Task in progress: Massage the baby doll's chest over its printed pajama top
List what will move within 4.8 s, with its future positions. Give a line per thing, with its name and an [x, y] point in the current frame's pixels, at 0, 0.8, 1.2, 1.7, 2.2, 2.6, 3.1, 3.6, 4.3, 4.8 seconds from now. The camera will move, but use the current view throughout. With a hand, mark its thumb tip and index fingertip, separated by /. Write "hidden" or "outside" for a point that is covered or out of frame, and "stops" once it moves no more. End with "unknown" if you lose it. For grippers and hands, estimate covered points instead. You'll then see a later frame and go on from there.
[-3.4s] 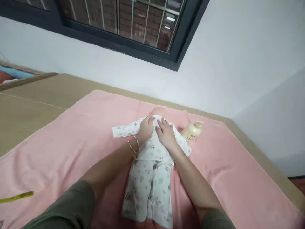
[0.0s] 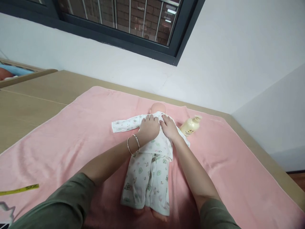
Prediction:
left hand: [157, 123]/[156, 120] [158, 123]/[156, 121] [152, 118]/[152, 118] [155, 119]/[154, 115] [154, 119]/[154, 120] [154, 125]/[156, 123] [154, 119]/[155, 121] [158, 124]/[157, 122] [155, 118]/[156, 116] [153, 114]/[156, 118]
right hand: [161, 120]/[161, 115] [161, 119]/[158, 118] [155, 124]/[155, 119] [159, 120]/[160, 114] [156, 127]/[155, 120] [160, 123]/[155, 119] [158, 125]/[158, 118] [164, 118]/[162, 115] [160, 118]/[160, 114] [158, 120]/[158, 112]

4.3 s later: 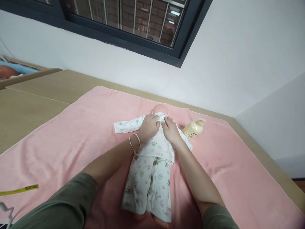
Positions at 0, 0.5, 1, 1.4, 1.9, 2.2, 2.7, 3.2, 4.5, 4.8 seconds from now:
left hand: [158, 121]/[159, 119] [156, 116]/[159, 120] [156, 117]/[159, 119] [157, 120]/[159, 118] [189, 120]/[189, 116] [189, 109]/[194, 114] [173, 120]/[181, 128] [160, 107]/[176, 112] unknown
right hand: [163, 121]/[163, 116] [161, 123]/[161, 114] [159, 124]/[158, 116] [162, 136]/[161, 123] [210, 126]/[210, 113] [203, 124]/[198, 118] [187, 118]/[192, 110] [154, 142]/[168, 113] [139, 181]/[165, 139] [153, 169]/[172, 125]

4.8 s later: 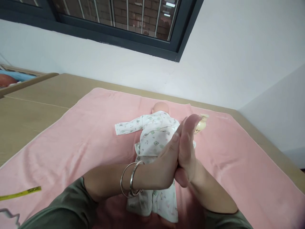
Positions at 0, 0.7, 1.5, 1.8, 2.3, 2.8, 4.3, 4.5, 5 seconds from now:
right hand: [155, 173]/[172, 126] [159, 121]/[155, 112] [158, 123]/[160, 116] [161, 121]/[167, 116] [159, 123]/[165, 116] [163, 119]/[165, 114] [166, 120]/[165, 117] [161, 124]/[163, 118] [170, 119]/[167, 117]

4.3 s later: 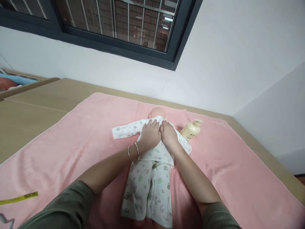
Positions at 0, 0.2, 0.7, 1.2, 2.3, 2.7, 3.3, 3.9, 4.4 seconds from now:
left hand: [158, 130]/[159, 123] [155, 124]/[156, 121] [157, 127]/[157, 121] [155, 125]/[153, 120] [158, 130]/[159, 123] [151, 120]/[154, 121] [153, 122]/[154, 120] stops
right hand: [162, 124]/[161, 121] [157, 129]/[159, 122] [165, 124]/[163, 122] [159, 125]/[160, 119] [162, 122]/[159, 122] [152, 131]/[154, 123] [157, 128]/[157, 122] [159, 124]/[160, 119] [159, 124]/[159, 119]

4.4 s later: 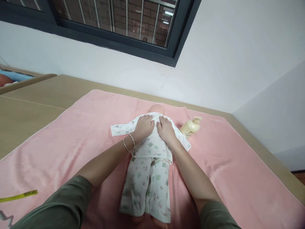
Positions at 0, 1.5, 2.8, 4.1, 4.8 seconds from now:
left hand: [152, 120]/[153, 118] [157, 125]/[157, 119] [151, 120]/[151, 116] [163, 129]/[163, 119] [183, 108]/[189, 113]
right hand: [158, 122]/[158, 116] [161, 123]/[156, 120] [155, 123]/[155, 115] [166, 118]/[164, 110] [200, 120]/[194, 114]

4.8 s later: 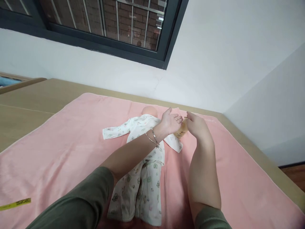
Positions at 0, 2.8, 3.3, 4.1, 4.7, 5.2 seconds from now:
right hand: [188, 119]/[183, 114] [116, 207]/[137, 147] outside/[106, 183] [150, 123]/[147, 113] [143, 128]/[146, 120] [144, 128]/[146, 120]

